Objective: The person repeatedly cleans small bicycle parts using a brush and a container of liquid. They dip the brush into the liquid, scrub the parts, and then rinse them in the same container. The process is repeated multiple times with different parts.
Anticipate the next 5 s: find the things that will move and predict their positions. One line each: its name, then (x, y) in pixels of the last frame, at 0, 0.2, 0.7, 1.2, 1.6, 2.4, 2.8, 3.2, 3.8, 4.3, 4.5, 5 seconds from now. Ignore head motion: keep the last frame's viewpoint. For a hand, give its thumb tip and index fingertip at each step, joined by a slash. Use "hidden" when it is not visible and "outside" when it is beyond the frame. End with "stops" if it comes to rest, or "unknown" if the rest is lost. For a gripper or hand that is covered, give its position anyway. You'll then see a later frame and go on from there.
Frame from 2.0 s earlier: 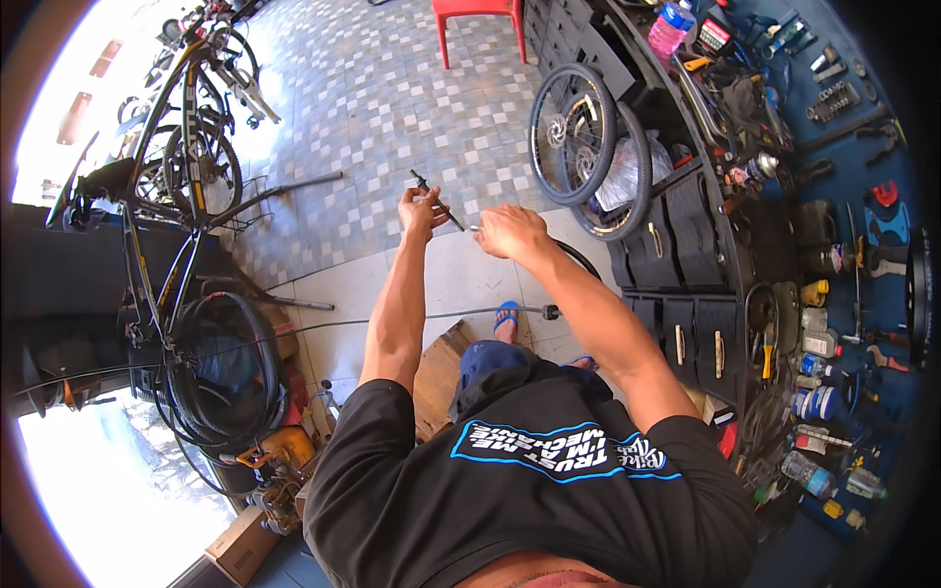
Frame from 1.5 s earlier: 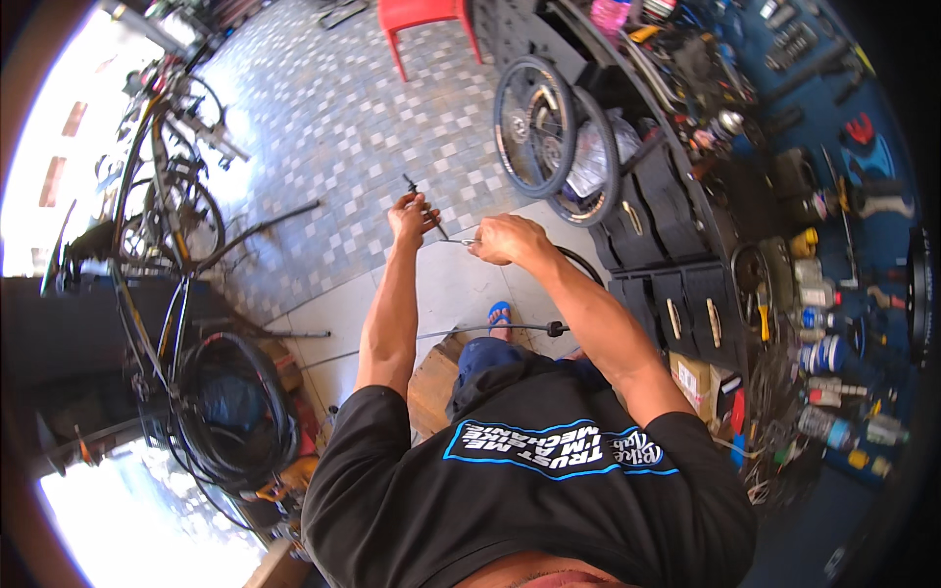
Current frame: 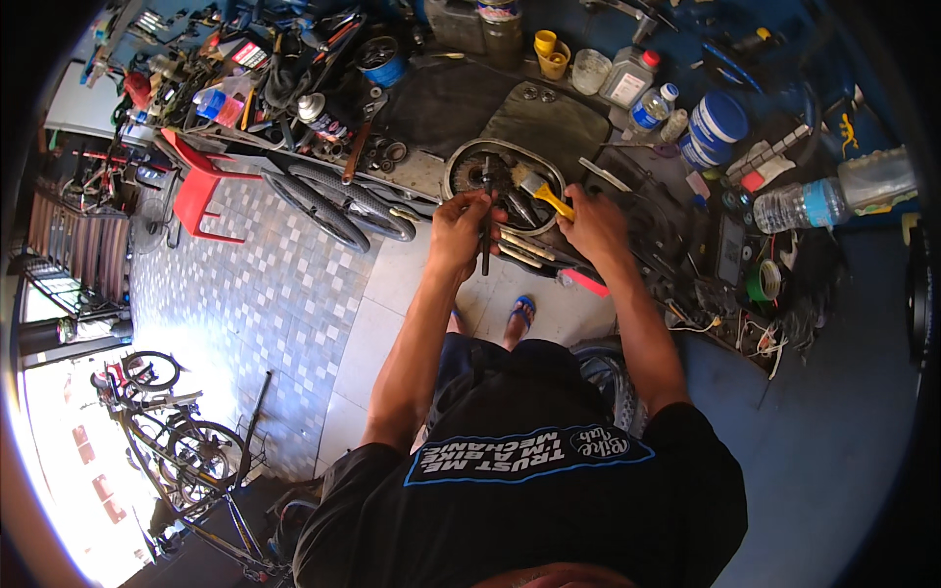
black hub axle with cone nut: (487, 218) (497, 209) (496, 199) (496, 193) (497, 191) (498, 190) (493, 184) (487, 192) (495, 185) (490, 187) (491, 183) (488, 142)
yellow-handled brush: (545, 194) (554, 187) (538, 173) (539, 182) (523, 183) (516, 192) (523, 199) (540, 215) (524, 192) (533, 194) (536, 193) (526, 186)
left hand: (485, 195)/(492, 194) (496, 189)/(502, 189) (500, 182)/(502, 187) (501, 173)/(498, 177) (499, 173)/(499, 175) (498, 177)/(498, 170) (492, 175)/(495, 168) (495, 176)/(493, 173) (496, 173)/(504, 179) (494, 172)/(497, 177) (491, 167)/(501, 175) (487, 142)/(486, 141)
right hand: (564, 216)/(571, 193) (560, 205)/(567, 186) (523, 177)/(534, 169) (535, 173)/(543, 179) (525, 176)/(533, 181) (520, 178)/(531, 182) (523, 181)/(532, 188) (540, 203)/(555, 205) (525, 180)/(534, 186) (531, 188)/(542, 190) (532, 178)/(541, 184) (533, 167)/(533, 182)

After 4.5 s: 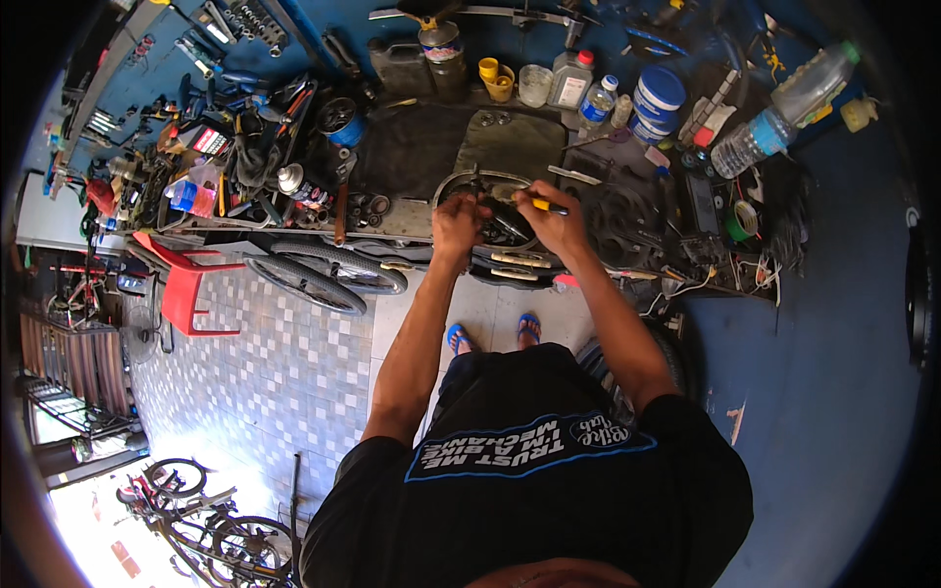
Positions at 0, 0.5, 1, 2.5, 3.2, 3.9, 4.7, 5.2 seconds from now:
black hub axle with cone nut: (475, 210) (463, 174) (455, 180) (459, 176) (465, 186) (484, 221) (480, 217) (475, 214)
yellow-handled brush: (532, 201) (524, 195) (535, 216) (533, 209) (531, 234) (516, 198) (538, 212) (532, 198)
left hand: (471, 196)/(482, 201) (462, 174)/(460, 174) (467, 173)/(452, 173) (467, 180)/(463, 169) (470, 177)/(463, 177) (479, 201)/(482, 202) (476, 197)/(475, 196) (470, 200)/(465, 203)
right hand: (513, 194)/(522, 198) (512, 184)/(514, 198) (521, 197)/(520, 213) (512, 189)/(514, 202) (523, 233)/(531, 221) (499, 193)/(506, 193) (528, 210)/(538, 208) (511, 192)/(515, 194)

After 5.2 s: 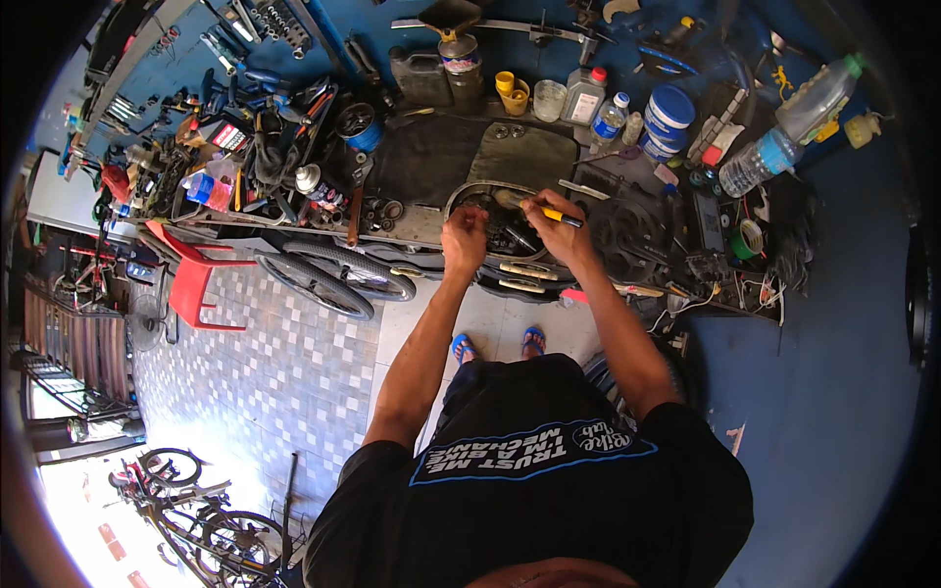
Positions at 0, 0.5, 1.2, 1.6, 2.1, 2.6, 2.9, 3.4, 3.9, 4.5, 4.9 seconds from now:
black hub axle with cone nut: (487, 223) (489, 216) (491, 216) (490, 213) (484, 219) (479, 225) (482, 223) (481, 224) (481, 225) (488, 188) (487, 217)
yellow-handled brush: (543, 210) (545, 216) (543, 210) (537, 210) (527, 211) (546, 217) (542, 213) (541, 217) (538, 216) (540, 215) (533, 231)
left hand: (482, 209)/(477, 212) (485, 207)/(479, 207) (491, 213)/(480, 209) (491, 219)/(481, 212) (487, 231)/(482, 222) (483, 230)/(475, 221) (484, 226)/(476, 219) (485, 229)/(477, 222) (483, 227)/(474, 221) (493, 194)/(486, 183) (490, 220)/(481, 211)
right hand: (523, 203)/(527, 205) (526, 212)/(531, 213) (524, 204)/(529, 205) (523, 205)/(530, 205) (517, 208)/(526, 206) (534, 216)/(543, 215) (520, 208)/(527, 211) (521, 213)/(526, 214) (527, 220)/(532, 204) (554, 220)/(552, 205) (546, 226)/(545, 215)

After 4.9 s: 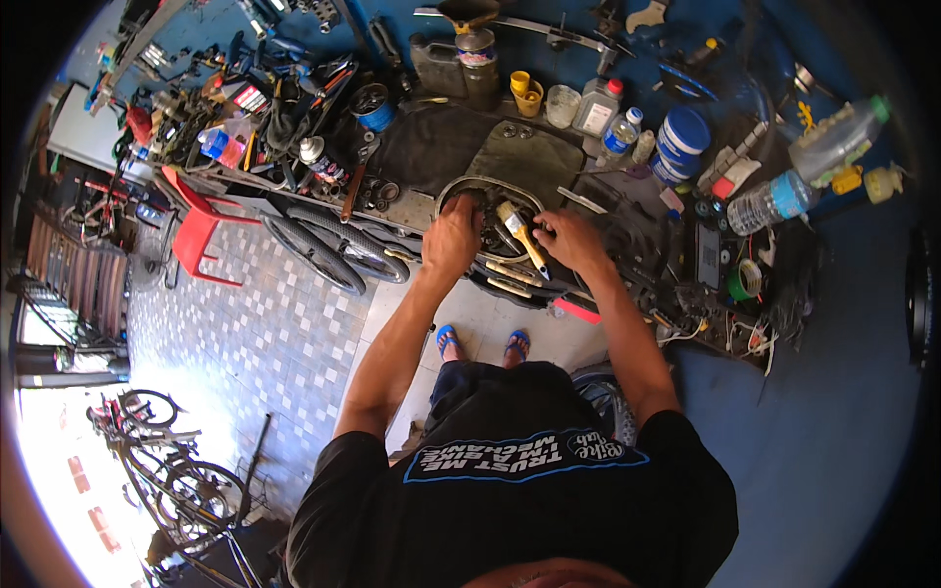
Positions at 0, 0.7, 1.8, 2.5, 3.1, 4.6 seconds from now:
black hub axle with cone nut: (476, 215) (326, 302) (288, 410) (286, 413) (275, 404) (266, 410)
silver air blow gun on hose: hidden (448, 253) (291, 410) (273, 409) (269, 410) (275, 415)
left hand: (479, 218)/(472, 208) (318, 292)/(323, 286) (286, 411)/(290, 407) (291, 413)/(289, 414) (277, 406)/(279, 403) (257, 409)/(260, 405)
right hand: (537, 233)/(539, 222) (436, 285)/(450, 268) (292, 417)/(301, 402) (276, 417)/(285, 405) stops

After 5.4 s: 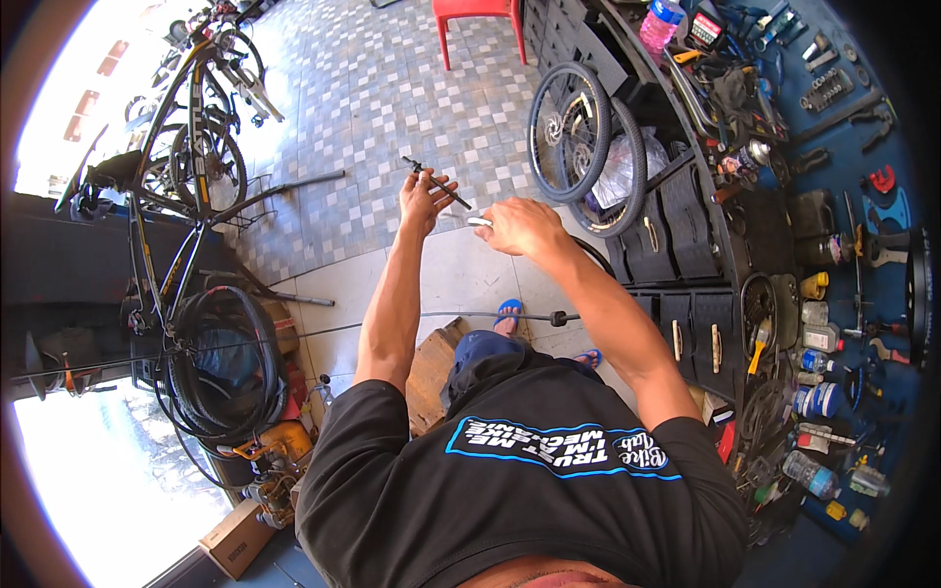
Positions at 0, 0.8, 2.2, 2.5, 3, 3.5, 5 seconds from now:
black hub axle with cone nut: (437, 182) (440, 182) (440, 192) (445, 191) (455, 202) (463, 204) (774, 258)
silver air blow gun on hose: (481, 222) (488, 205) (488, 201) (492, 211) (493, 217) (497, 204) (725, 281)
left hand: (423, 172)/(430, 170) (420, 183)/(427, 175) (432, 175)/(439, 173) (438, 175)/(444, 170) (447, 186)/(451, 182) (456, 190)/(452, 183) (761, 259)/(761, 249)
right hand: (485, 231)/(501, 229) (486, 215)/(498, 214) (488, 208)/(502, 212) (493, 212)/(508, 216) (492, 224)/(507, 221) (494, 210)/(509, 212) (668, 306)/(668, 304)

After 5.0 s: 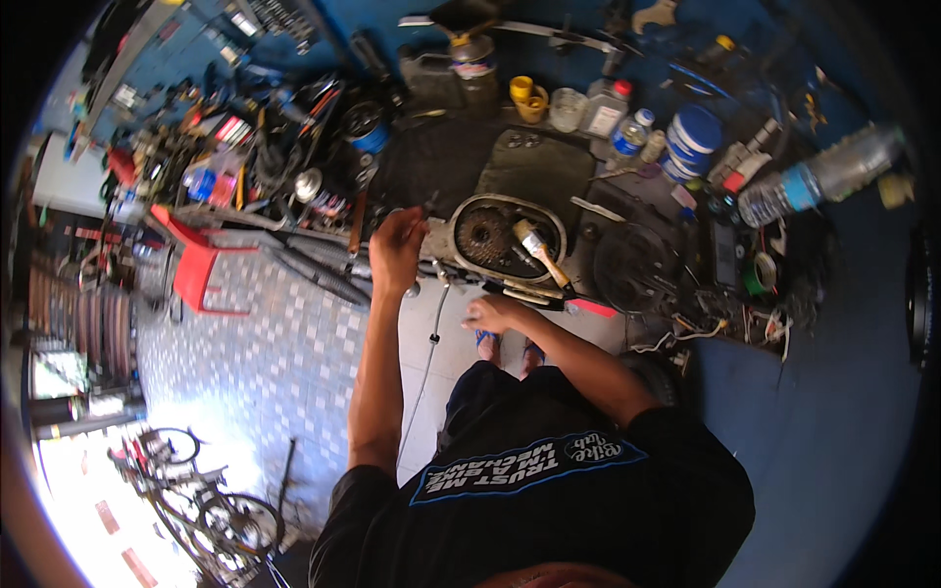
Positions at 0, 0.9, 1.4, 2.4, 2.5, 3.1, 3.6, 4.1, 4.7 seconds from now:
black hub axle with cone nut: (423, 213) (566, 162) (572, 171) stops
yellow-handled brush: (540, 253) (540, 253) (539, 252) (587, 236) (585, 240) (584, 245) (548, 256) (553, 223) (552, 233)
dark metal axle rod: hidden hidden hidden (532, 232) (537, 233) (530, 224) (481, 213) (493, 213) (490, 213)
left hand: (426, 225)/(420, 212) (564, 164)/(549, 158) (505, 216)/(508, 206) (534, 242)/(544, 229) (537, 243)/(547, 229) (535, 224)/(532, 207) (469, 203)/(469, 204) (490, 208)/(481, 207) (491, 206)/(480, 201)
right hand: (460, 324)/(469, 309) (620, 325)/(622, 305) (558, 284)/(562, 257) (606, 248)/(606, 227) (605, 251)/(605, 232) (603, 258)/(602, 238) (539, 264)/(547, 250) (543, 204)/(535, 213) (529, 220)/(529, 230)

